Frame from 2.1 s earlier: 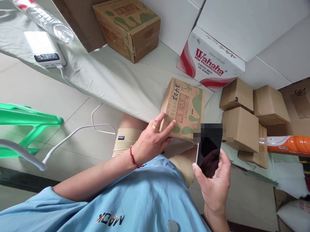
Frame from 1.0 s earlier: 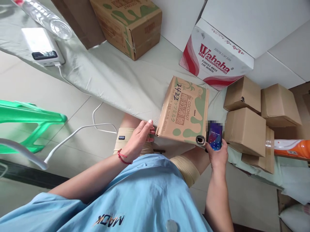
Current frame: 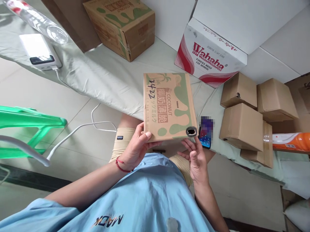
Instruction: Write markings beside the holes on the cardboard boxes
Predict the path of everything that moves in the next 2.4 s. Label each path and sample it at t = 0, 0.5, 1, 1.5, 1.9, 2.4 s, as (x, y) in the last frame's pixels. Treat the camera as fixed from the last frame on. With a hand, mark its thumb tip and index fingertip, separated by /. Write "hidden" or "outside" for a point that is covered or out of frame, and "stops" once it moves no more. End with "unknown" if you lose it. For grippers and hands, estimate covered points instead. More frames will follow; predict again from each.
coconut-print cardboard box marked 2422: (169, 108) (180, 101) (277, 88) (267, 81) stops
left hand: (153, 131)/(151, 123) (171, 143)/(155, 118) (162, 128)/(160, 126) (155, 132)/(152, 131) (151, 108)/(146, 107) (125, 45)/(122, 50)
right hand: (191, 150)/(192, 135) (192, 135)/(185, 122) (286, 122)/(265, 107) (240, 94)/(242, 91) (162, 113)/(163, 104) (153, 112)/(152, 105)

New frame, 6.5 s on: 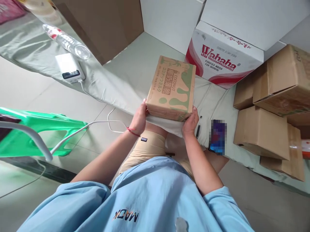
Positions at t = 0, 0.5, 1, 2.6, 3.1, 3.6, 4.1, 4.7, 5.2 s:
coconut-print cardboard box: (171, 88) (179, 100) (180, 105) (171, 96) (184, 88) (182, 92) (202, 97) (159, 92) (157, 93)
left hand: (147, 98)/(156, 101) (162, 146)/(164, 123) (149, 142)/(157, 124) (108, 111)/(137, 116) (107, 94)/(136, 89) (149, 113)/(156, 106) (181, 154)/(189, 138) (134, 125)/(131, 112) (103, 114)/(126, 111)

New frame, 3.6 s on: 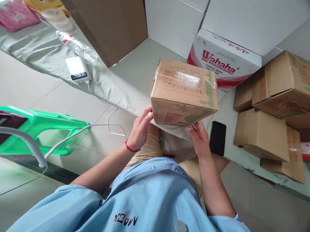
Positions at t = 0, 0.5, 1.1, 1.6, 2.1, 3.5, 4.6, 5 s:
coconut-print cardboard box: (184, 93) (203, 97) (162, 92) (160, 93) (167, 101) (200, 107) (198, 95) (203, 99)
black pen with clear barrel: (199, 129) (199, 129) (199, 129) (199, 129) hidden hidden hidden (227, 125)
left hand: (152, 112)/(159, 105) (182, 151)/(190, 135) (138, 123)/(135, 110) (109, 111)/(130, 110) (127, 109)/(140, 106) (190, 125)/(192, 95) (182, 106)/(174, 85) (176, 106)/(177, 90)
right hand: (192, 127)/(194, 115) (200, 127)/(198, 126) (174, 140)/(177, 123) (173, 140)/(176, 123) (188, 135)/(191, 118) (192, 142)/(182, 143) (201, 122)/(205, 124) (225, 112)/(221, 110)

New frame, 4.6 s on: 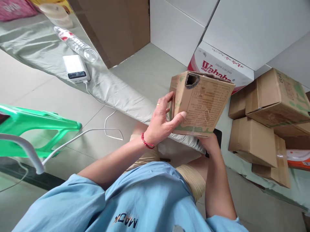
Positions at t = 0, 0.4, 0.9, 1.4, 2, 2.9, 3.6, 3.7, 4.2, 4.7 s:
coconut-print cardboard box: (200, 104) (203, 108) (212, 124) (208, 125) (206, 132) (206, 135) (203, 126) stops
black pen with clear barrel: hidden (225, 133) (253, 144) (246, 124) (233, 89) (243, 86) (243, 80) (242, 81) (245, 83) (239, 84)
left hand: (186, 114)/(177, 93) (181, 114)/(180, 98) (199, 159)/(196, 133) (225, 167)/(225, 145) (217, 172)/(216, 155) (216, 181)/(214, 160) (210, 160)/(215, 151) (210, 159)/(215, 152) (213, 165)/(214, 153) (211, 161)/(216, 151)
right hand: (199, 128)/(202, 130) (223, 120)/(219, 118) (240, 127)/(237, 123) unknown

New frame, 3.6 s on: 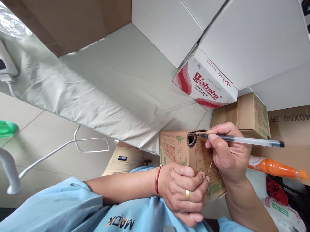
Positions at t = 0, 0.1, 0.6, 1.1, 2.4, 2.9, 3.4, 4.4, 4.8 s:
black pen with clear barrel: (240, 140) (239, 139) (241, 141) (236, 144) (236, 150) (235, 151) (235, 150) (236, 151) (238, 152)
right hand: (209, 134)/(208, 139) (209, 133)/(207, 138) (209, 135)/(209, 143) (205, 138)/(203, 137) (200, 141)/(198, 141) (200, 142)/(198, 146) (199, 143)/(198, 149) (202, 145)/(201, 151) (202, 146)/(202, 153)

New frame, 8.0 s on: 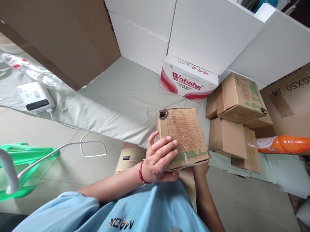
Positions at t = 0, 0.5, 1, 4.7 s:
coconut-print cardboard box: (182, 139) (180, 139) (178, 138) (102, 70)
left hand: (178, 167)/(179, 154) (177, 170)/(178, 155) (179, 170)/(179, 157) (140, 135)/(142, 129)

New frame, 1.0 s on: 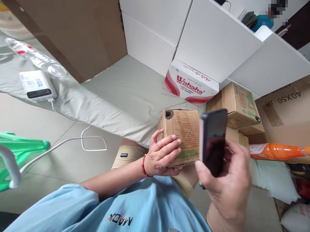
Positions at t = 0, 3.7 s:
coconut-print cardboard box: (181, 137) (111, 67)
left hand: (181, 166)/(182, 154) (141, 133)/(143, 127)

